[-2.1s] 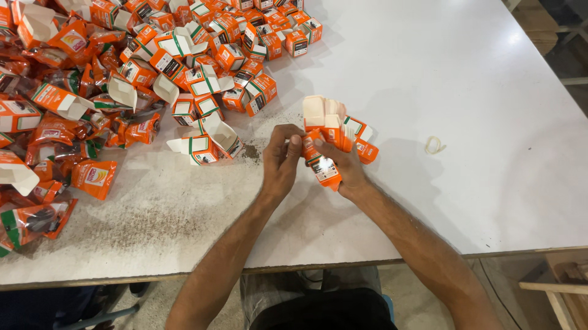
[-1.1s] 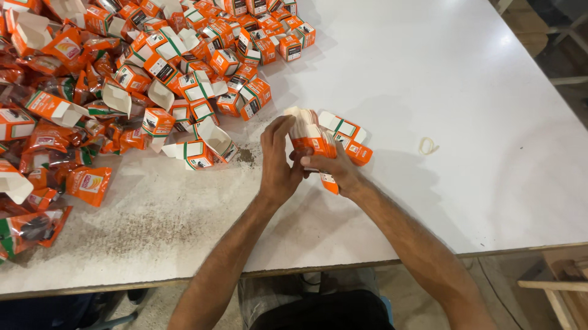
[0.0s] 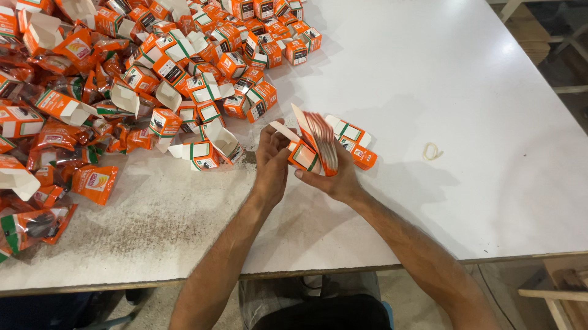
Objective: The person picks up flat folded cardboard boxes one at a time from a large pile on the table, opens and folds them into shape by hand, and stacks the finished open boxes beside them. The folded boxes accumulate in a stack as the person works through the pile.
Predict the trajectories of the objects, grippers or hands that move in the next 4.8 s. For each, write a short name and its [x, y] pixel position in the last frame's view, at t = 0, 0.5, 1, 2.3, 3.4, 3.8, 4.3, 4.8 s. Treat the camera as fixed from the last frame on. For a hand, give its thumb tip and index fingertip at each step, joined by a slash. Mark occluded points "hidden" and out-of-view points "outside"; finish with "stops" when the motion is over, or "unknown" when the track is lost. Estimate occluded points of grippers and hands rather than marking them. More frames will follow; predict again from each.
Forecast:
stack of flat orange cartons: [320, 140] [327, 127] [336, 130] [330, 133] [334, 131] [326, 137] [332, 129] [323, 136]
small orange carton: [302, 154] [317, 161] [208, 67] [162, 61] stops
small orange carton: hidden hidden hidden [317, 159] [317, 155] [177, 66] [143, 103] [143, 103]
small orange carton: hidden hidden hidden hidden hidden hidden [320, 153] [308, 150]
left hand: [289, 147]/[285, 130] [292, 139]/[297, 137] [262, 133]/[236, 114] [297, 147]/[297, 141] [305, 147]/[304, 147] [284, 138]/[272, 114] [296, 142]/[294, 139] [289, 136]/[293, 151]
right hand: [298, 173]/[306, 131] [315, 152]/[310, 136] [311, 152]/[321, 123] [307, 157]/[307, 140] [309, 153]/[313, 136] [312, 149]/[307, 133] [325, 147]/[307, 136] [300, 167]/[311, 128]

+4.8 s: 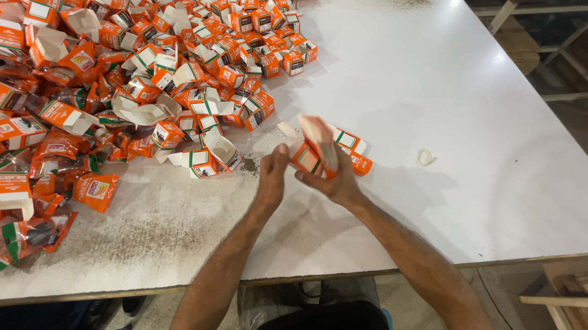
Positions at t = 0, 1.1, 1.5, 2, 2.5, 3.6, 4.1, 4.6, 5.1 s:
stack of flat orange cartons: [321, 144] [321, 149] [318, 148] [326, 147] [329, 141] [331, 138] [323, 147] [324, 146] [314, 156]
small orange carton: [306, 158] [306, 158] [183, 38] [188, 50] [188, 50] [188, 50] [188, 50] hidden hidden
small orange carton: hidden hidden hidden [313, 169] [308, 155] [316, 169] [157, 39] [147, 85] [149, 94]
small orange carton: hidden hidden hidden hidden hidden hidden hidden [313, 169] [300, 162]
left hand: [287, 144]/[292, 158] [295, 152]/[290, 151] [298, 158]/[292, 131] [295, 153]/[295, 140] [293, 147]/[290, 135] [297, 153]/[300, 155] [293, 156]/[283, 123] [296, 152]/[294, 137] [288, 150]/[288, 150]
right hand: [298, 174]/[308, 136] [298, 174]/[311, 139] [310, 162]/[299, 149] [313, 165]/[303, 148] [306, 165]/[306, 146] [312, 157]/[312, 140] [314, 156]/[304, 142] [312, 164]/[303, 146] [293, 180]/[306, 137]

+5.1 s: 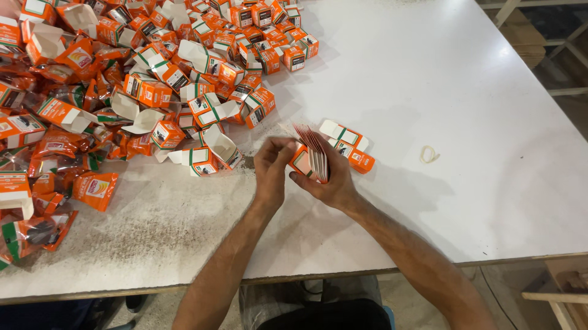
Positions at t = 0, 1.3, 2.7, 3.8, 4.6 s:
stack of flat orange cartons: [315, 153] [321, 141] [328, 137] [338, 142] [327, 136]
small orange carton: [301, 159] [133, 31] [130, 51] stops
small orange carton: hidden hidden [314, 168] [257, 112] [166, 54]
left hand: [289, 147]/[290, 147] [296, 153]/[289, 125] [299, 149]/[299, 144] [268, 133]/[258, 127] [289, 152]/[287, 151]
right hand: [294, 177]/[308, 134] [312, 154]/[304, 139] [313, 159]/[309, 143] [308, 162]/[324, 128] [322, 153]/[304, 144]

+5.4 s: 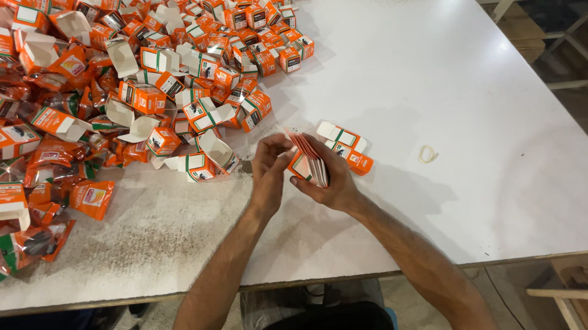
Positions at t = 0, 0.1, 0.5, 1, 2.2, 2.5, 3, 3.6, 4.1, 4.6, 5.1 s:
stack of flat orange cartons: [312, 159] [316, 156] [323, 140] [334, 145] [322, 149] [329, 140] [337, 135] [325, 158] [324, 145] [320, 156] [326, 142]
small orange carton: [300, 165] [300, 164] [310, 172] [255, 116] [137, 74] [137, 74] [137, 74] hidden hidden hidden hidden
small orange carton: hidden hidden hidden hidden [307, 160] [306, 163] [317, 166] [124, 67] [98, 75] stops
left hand: [286, 154]/[284, 143] [290, 161]/[281, 140] [291, 152]/[292, 148] [263, 140]/[253, 134] [288, 152]/[292, 154] [286, 144]/[289, 139] [298, 156]/[302, 152] [300, 166]/[304, 136] [295, 155]/[291, 133] [287, 153]/[281, 143] [287, 146]/[291, 147]
right hand: [295, 181]/[305, 135] [296, 184]/[302, 138] [309, 168]/[305, 148] [305, 166]/[324, 124] [301, 177]/[309, 135] [307, 168]/[304, 141] [317, 156]/[317, 135] [313, 162]/[306, 147] [309, 168]/[302, 146] [297, 180]/[305, 138] [310, 165]/[303, 144]

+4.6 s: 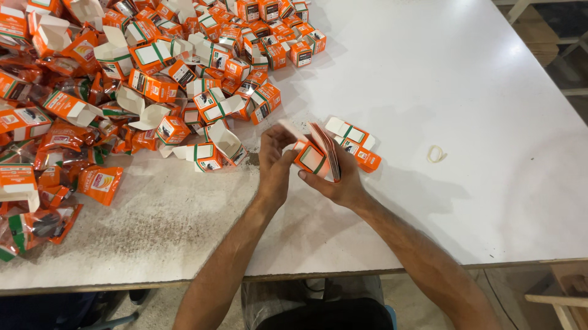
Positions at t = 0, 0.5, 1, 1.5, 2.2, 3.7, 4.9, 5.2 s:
stack of flat orange cartons: [326, 151] [333, 138] [340, 139] [325, 149] [328, 145] [327, 156] [331, 142] [335, 138]
small orange carton: [311, 158] [316, 167] [255, 107] [158, 12] hidden hidden hidden hidden
small orange carton: hidden hidden hidden hidden [314, 154] [173, 9] hidden hidden
left hand: [293, 147]/[287, 137] [294, 141]/[297, 141] [263, 127]/[246, 125] [305, 160]/[309, 154] [296, 139]/[304, 159] [312, 160]/[315, 137] [294, 142]/[296, 132] [298, 142]/[298, 138]
right hand: [303, 175]/[312, 133] [316, 160]/[309, 139] [317, 155]/[329, 123] [316, 157]/[308, 151] [305, 170]/[317, 126] [316, 151]/[309, 146] [305, 165]/[310, 136] [315, 158]/[312, 140]

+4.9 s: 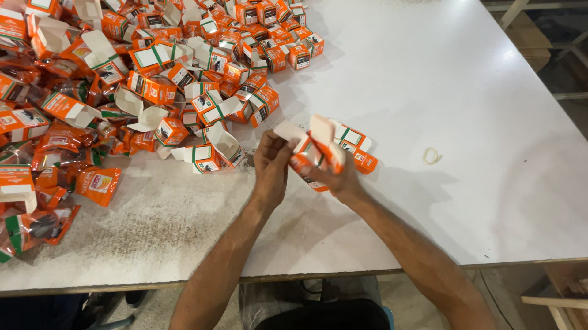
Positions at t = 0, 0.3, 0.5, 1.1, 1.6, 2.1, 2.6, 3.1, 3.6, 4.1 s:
stack of flat orange cartons: [328, 144] [332, 140] [335, 138] [336, 153] [321, 157] [332, 139] [320, 152] [334, 139] [333, 142] [327, 146]
small orange carton: [307, 159] [313, 166] [318, 167] [288, 138] [175, 18] hidden hidden hidden hidden hidden
small orange carton: hidden hidden hidden hidden hidden [316, 162] [308, 160] [317, 169] [162, 50] hidden
left hand: [292, 144]/[294, 134] [296, 144]/[295, 140] [297, 148]/[298, 145] [277, 136]/[273, 132] [305, 165]/[307, 153] [302, 152]/[299, 133] [295, 157]/[289, 136] [294, 146]/[302, 145] [258, 138]/[232, 113] [304, 158]/[300, 152]
right hand: [303, 167]/[307, 138] [312, 160]/[310, 142] [318, 155]/[312, 140] [307, 169]/[332, 125] [309, 160]/[299, 160] [314, 161]/[312, 138] [300, 175]/[307, 137] [316, 155]/[315, 139] [308, 158]/[320, 127] [321, 155]/[306, 147]

